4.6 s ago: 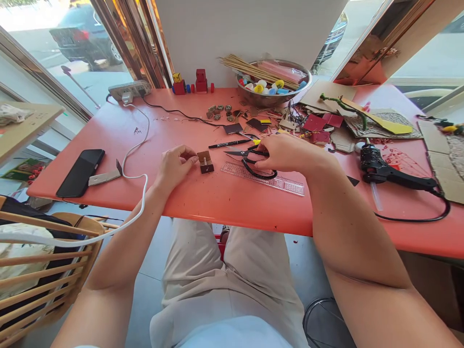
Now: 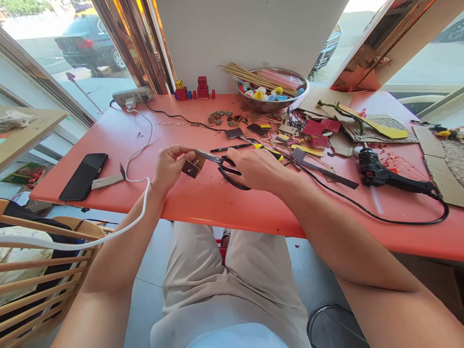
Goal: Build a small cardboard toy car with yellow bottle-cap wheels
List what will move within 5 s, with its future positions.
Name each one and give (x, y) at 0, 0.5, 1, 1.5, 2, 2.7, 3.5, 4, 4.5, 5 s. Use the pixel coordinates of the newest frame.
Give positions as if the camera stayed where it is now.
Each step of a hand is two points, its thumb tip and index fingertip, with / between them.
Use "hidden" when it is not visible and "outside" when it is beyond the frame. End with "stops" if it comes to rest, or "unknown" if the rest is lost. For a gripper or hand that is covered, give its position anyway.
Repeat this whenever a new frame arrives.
black-handled scissors: (222, 164) (220, 165) (222, 164) (254, 149) (248, 137) (246, 136) (228, 151) stops
small folded cardboard chassis: (193, 166) (194, 167) (195, 168) (203, 162) (206, 167) (215, 172) (209, 131) (210, 131) (210, 129) (210, 126)
left hand: (199, 154)/(193, 156) (201, 155)/(193, 157) (199, 155)/(193, 157) (195, 154)/(194, 155) (198, 160)/(195, 162) (209, 172)/(208, 162) (212, 134)/(205, 125) (214, 136)/(208, 123) (213, 134)/(206, 121) (211, 131)/(202, 124)
right hand: (223, 171)/(226, 161) (220, 173)/(223, 162) (222, 171)/(225, 164) (253, 152)/(255, 146) (248, 146)/(250, 141) (242, 142)/(244, 140) (226, 159)/(232, 151) (228, 158)/(232, 153) (224, 158)/(231, 152) (221, 157)/(229, 150)

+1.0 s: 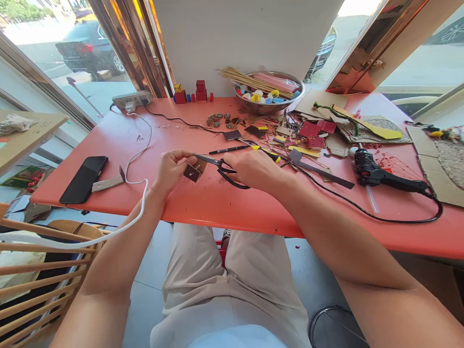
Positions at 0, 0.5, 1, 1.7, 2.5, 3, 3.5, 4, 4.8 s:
black-handled scissors: (220, 166) (252, 150) (245, 139) (243, 138) (226, 153) stops
small folded cardboard chassis: (194, 170) (202, 164) (205, 169) (213, 174) (207, 134) stops
left hand: (198, 157)/(192, 159) (194, 157)/(193, 157) (197, 162)/(194, 164) (208, 174)/(207, 164) (210, 137)/(204, 128) (212, 138)/(206, 126) (211, 137)/(204, 124) (209, 133)/(200, 126) (207, 135)/(202, 126)
right hand: (221, 172)/(224, 166) (250, 154)/(253, 148) (246, 148)/(248, 143) (240, 145)/(242, 142) (224, 161)/(230, 153) (226, 160)/(230, 155) (222, 160)/(230, 154) (219, 159)/(228, 152) (220, 158)/(230, 149)

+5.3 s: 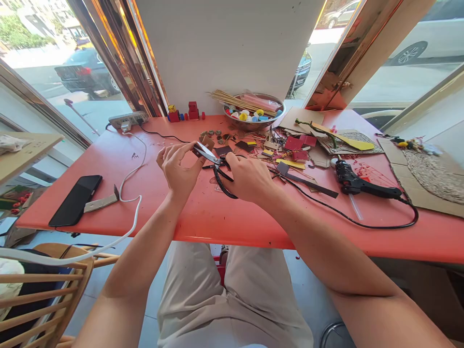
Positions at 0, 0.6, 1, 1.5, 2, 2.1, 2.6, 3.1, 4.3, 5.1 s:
black-handled scissors: (218, 167) (217, 168) (216, 167) (256, 153) (245, 169) (245, 170) (256, 169) stops
small folded cardboard chassis: (201, 148) (200, 148) (200, 147) (212, 155) (215, 179) (215, 180) (215, 174) (214, 172) (202, 164) (212, 165)
left hand: (200, 153)/(196, 144) (202, 153)/(195, 144) (201, 152)/(193, 143) (209, 155)/(204, 147) (211, 180)/(208, 171) (210, 180)/(208, 172) (208, 177)/(208, 171) (208, 175)/(207, 172) (204, 175)/(203, 166) (201, 178)/(204, 170)
right hand: (214, 173)/(222, 166) (210, 175)/(221, 168) (212, 176)/(221, 168) (247, 156)/(254, 155) (251, 172)/(240, 174) (247, 170)/(237, 172) (219, 177)/(213, 167) (220, 175)/(213, 166) (207, 183)/(198, 178) (275, 161)/(268, 165)

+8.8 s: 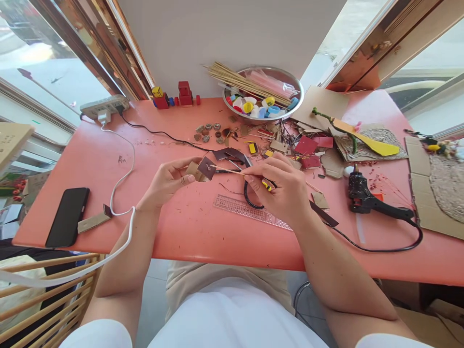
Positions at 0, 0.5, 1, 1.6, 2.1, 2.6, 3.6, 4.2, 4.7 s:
black-handled scissors: (252, 186) (252, 186) (252, 186) (252, 186) (252, 186) (250, 181) (312, 172) (322, 174) (308, 181)
small folded cardboard chassis: (202, 170) (203, 170) (210, 175) (216, 177) (213, 176) (208, 183) stops
short wooden axle stick: (228, 171) (228, 173) (228, 176) (220, 176) (215, 176) (209, 183) stops
left hand: (198, 176)/(202, 159) (198, 176)/(202, 158) (207, 183)/(209, 163) (217, 188)/(207, 171) (213, 185)/(208, 167) (201, 188)/(205, 179) (203, 190)/(206, 181) (200, 189)/(206, 180) (198, 190)/(204, 180)
right hand: (247, 172)/(237, 179) (247, 172)/(236, 178) (243, 172)/(232, 177) (234, 175)/(229, 175) (233, 178)/(228, 173) (246, 181)/(247, 170) (303, 176)/(305, 164) (309, 174)/(303, 169) (309, 167)/(303, 163)

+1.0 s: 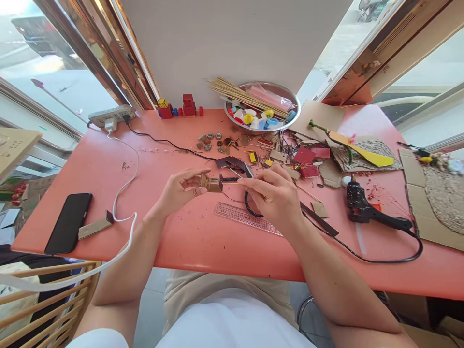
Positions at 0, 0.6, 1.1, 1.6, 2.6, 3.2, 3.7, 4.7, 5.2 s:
black-handled scissors: (251, 193) (251, 193) (251, 193) (251, 189) (310, 182) (319, 184) (307, 191) stops
small folded cardboard chassis: (212, 183) (218, 185) (215, 184) (209, 190) stops
short wooden axle stick: (229, 184) (222, 184) (216, 183) (210, 190) stops
left hand: (209, 190)/(211, 171) (219, 196)/(209, 178) (215, 192)/(209, 175) (202, 195)/(207, 187) (204, 197)/(208, 189) (201, 196)/(207, 188) (199, 197)/(205, 187) (193, 193)/(197, 195) (192, 182)/(191, 185)
right hand: (244, 180)/(233, 185) (235, 183)/(230, 183) (234, 186)/(229, 181) (247, 189)/(248, 178) (303, 185)/(304, 173) (308, 183)/(302, 178) (308, 176)/(302, 172) (225, 191)/(222, 190) (240, 179)/(234, 176)

